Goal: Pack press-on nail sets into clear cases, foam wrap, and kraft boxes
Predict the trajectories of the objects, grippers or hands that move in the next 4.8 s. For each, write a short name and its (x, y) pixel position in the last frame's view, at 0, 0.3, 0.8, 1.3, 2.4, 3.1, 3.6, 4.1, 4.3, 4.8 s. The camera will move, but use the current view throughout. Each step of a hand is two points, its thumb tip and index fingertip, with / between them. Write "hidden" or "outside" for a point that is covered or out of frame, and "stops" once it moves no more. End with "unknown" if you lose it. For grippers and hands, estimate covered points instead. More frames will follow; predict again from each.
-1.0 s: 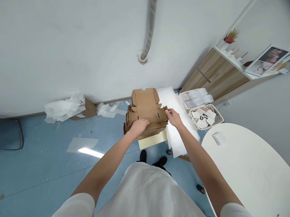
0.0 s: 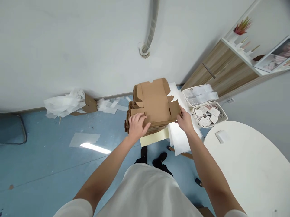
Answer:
brown kraft mailer box: (155, 104) (179, 109) (244, 169) (248, 193) (237, 183) (236, 180) (233, 181) (234, 182) (238, 184) (237, 183)
left hand: (149, 124)/(148, 119) (156, 119)/(153, 109) (220, 160)/(218, 159) (229, 179)/(233, 174) (217, 177)/(218, 181) (217, 176)/(217, 179) (218, 173)/(231, 176) (217, 180)/(237, 176) (219, 183)/(238, 178) (221, 185)/(234, 171)
right hand: (178, 116)/(178, 105) (201, 129)/(200, 121) (270, 205)/(265, 193) outside (250, 199)/(250, 194) (243, 200)/(245, 191) (239, 201)/(238, 190) (243, 204)/(239, 190) (243, 201)/(247, 194) (220, 194)/(238, 184)

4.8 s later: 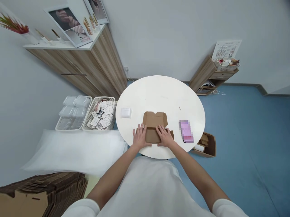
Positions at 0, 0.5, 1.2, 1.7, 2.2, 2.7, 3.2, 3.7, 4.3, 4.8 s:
brown kraft mailer box: (155, 128) (154, 129) (153, 129) (151, 130) stops
left hand: (151, 145)/(146, 127) (141, 141)/(140, 129) (143, 138)/(142, 130) (142, 136)/(142, 135) (141, 134)/(141, 136) (142, 135)/(141, 134) (139, 139)/(139, 137) (144, 145)/(142, 132) (146, 146)/(146, 128) (146, 147)/(147, 129)
right hand: (158, 146)/(156, 128) (158, 146)/(156, 128) (158, 146)/(154, 129) (157, 151)/(152, 132) (158, 150)/(152, 133) (157, 151)/(151, 134) (154, 151)/(151, 134) (155, 147)/(151, 131) (167, 140)/(174, 132) (162, 142)/(164, 133)

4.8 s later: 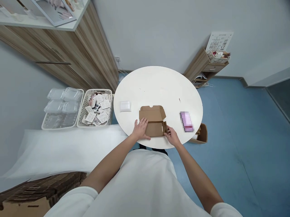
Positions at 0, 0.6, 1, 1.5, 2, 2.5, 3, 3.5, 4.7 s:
brown kraft mailer box: (153, 121) (153, 120) (155, 120) (157, 119) (162, 115) (163, 112) stops
small white foam-wrapped nail case: (126, 106) (126, 106) (126, 106) (126, 106) (126, 106) (126, 106) (126, 106) (126, 106) (140, 116)
left hand: (150, 139)/(149, 121) (152, 139)/(150, 120) (144, 132)/(143, 129) (147, 131)/(147, 128) (152, 127)/(151, 124) (154, 126)/(153, 123) (151, 126)/(149, 124) (123, 114)/(119, 110) (134, 122)/(134, 119)
right hand: (166, 133)/(166, 124) (164, 128)/(164, 127) (165, 128)/(166, 129) (167, 128)/(167, 128) (172, 125)/(172, 122) (173, 122)/(171, 120) (176, 122)/(175, 119) (138, 118)/(139, 112) (145, 118)/(144, 115)

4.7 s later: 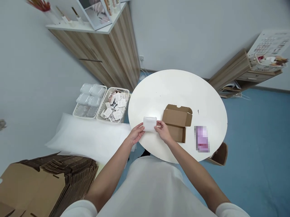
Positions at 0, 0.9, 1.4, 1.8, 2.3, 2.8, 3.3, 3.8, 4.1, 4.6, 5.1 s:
brown kraft mailer box: (176, 124) (176, 124) (176, 124) (176, 124) (176, 124) (175, 123) (175, 119) (176, 125) (176, 127) (175, 130) (174, 132)
small white foam-wrapped nail case: (150, 124) (179, 136) (178, 136) (181, 138) (182, 132) (182, 132) (182, 132) (182, 132) (182, 132) hidden hidden
left hand: (144, 127)/(144, 124) (169, 134)/(169, 130) (168, 137)/(169, 135) (169, 138)/(170, 135) (164, 118)/(161, 114) (163, 114)/(163, 115) (164, 114)/(164, 113) (164, 124)/(167, 119) (163, 125)/(166, 120) (160, 131)/(164, 124) (166, 132)/(162, 125)
right hand: (155, 127)/(155, 123) (181, 137)/(180, 136) (179, 136)/(177, 134) (179, 137)/(177, 134) (194, 123)/(195, 119) (189, 117)/(188, 115) (188, 117)/(191, 110) (188, 127)/(185, 119) (188, 130)/(185, 121) (191, 134)/(186, 127) (185, 137)/(186, 130)

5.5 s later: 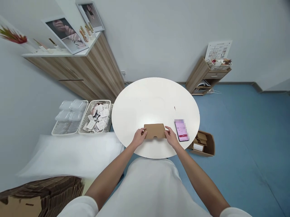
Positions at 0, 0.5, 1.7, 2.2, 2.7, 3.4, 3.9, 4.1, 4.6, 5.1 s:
right hand: (166, 132)/(165, 127) (167, 132)/(164, 130) (166, 126)/(163, 126) (165, 126)/(162, 128) (165, 127)/(162, 128) (165, 129)/(163, 130) (166, 132)/(163, 130) (163, 140)/(163, 130) (165, 135)/(163, 129) (166, 127)/(166, 125)

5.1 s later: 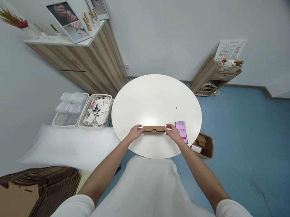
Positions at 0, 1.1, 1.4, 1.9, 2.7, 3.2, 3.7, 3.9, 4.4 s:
brown kraft mailer box: (154, 130) (158, 134) (159, 135) (157, 130) (204, 143) (204, 143) (204, 143) hidden hidden
left hand: (144, 128)/(143, 127) (147, 136)/(146, 131) (148, 136)/(145, 129) (158, 134)/(156, 124) (232, 155)/(230, 140) (187, 145)/(186, 140) (132, 147)/(132, 143) (124, 149)/(123, 146) (100, 140)/(99, 138)
right hand: (165, 129)/(165, 126) (165, 137)/(166, 133) (165, 136)/(166, 133) (178, 137)/(178, 132) (246, 165)/(254, 166) (204, 153)/(203, 149) (146, 144)/(145, 143) (136, 141)/(135, 141) (111, 132)/(110, 131)

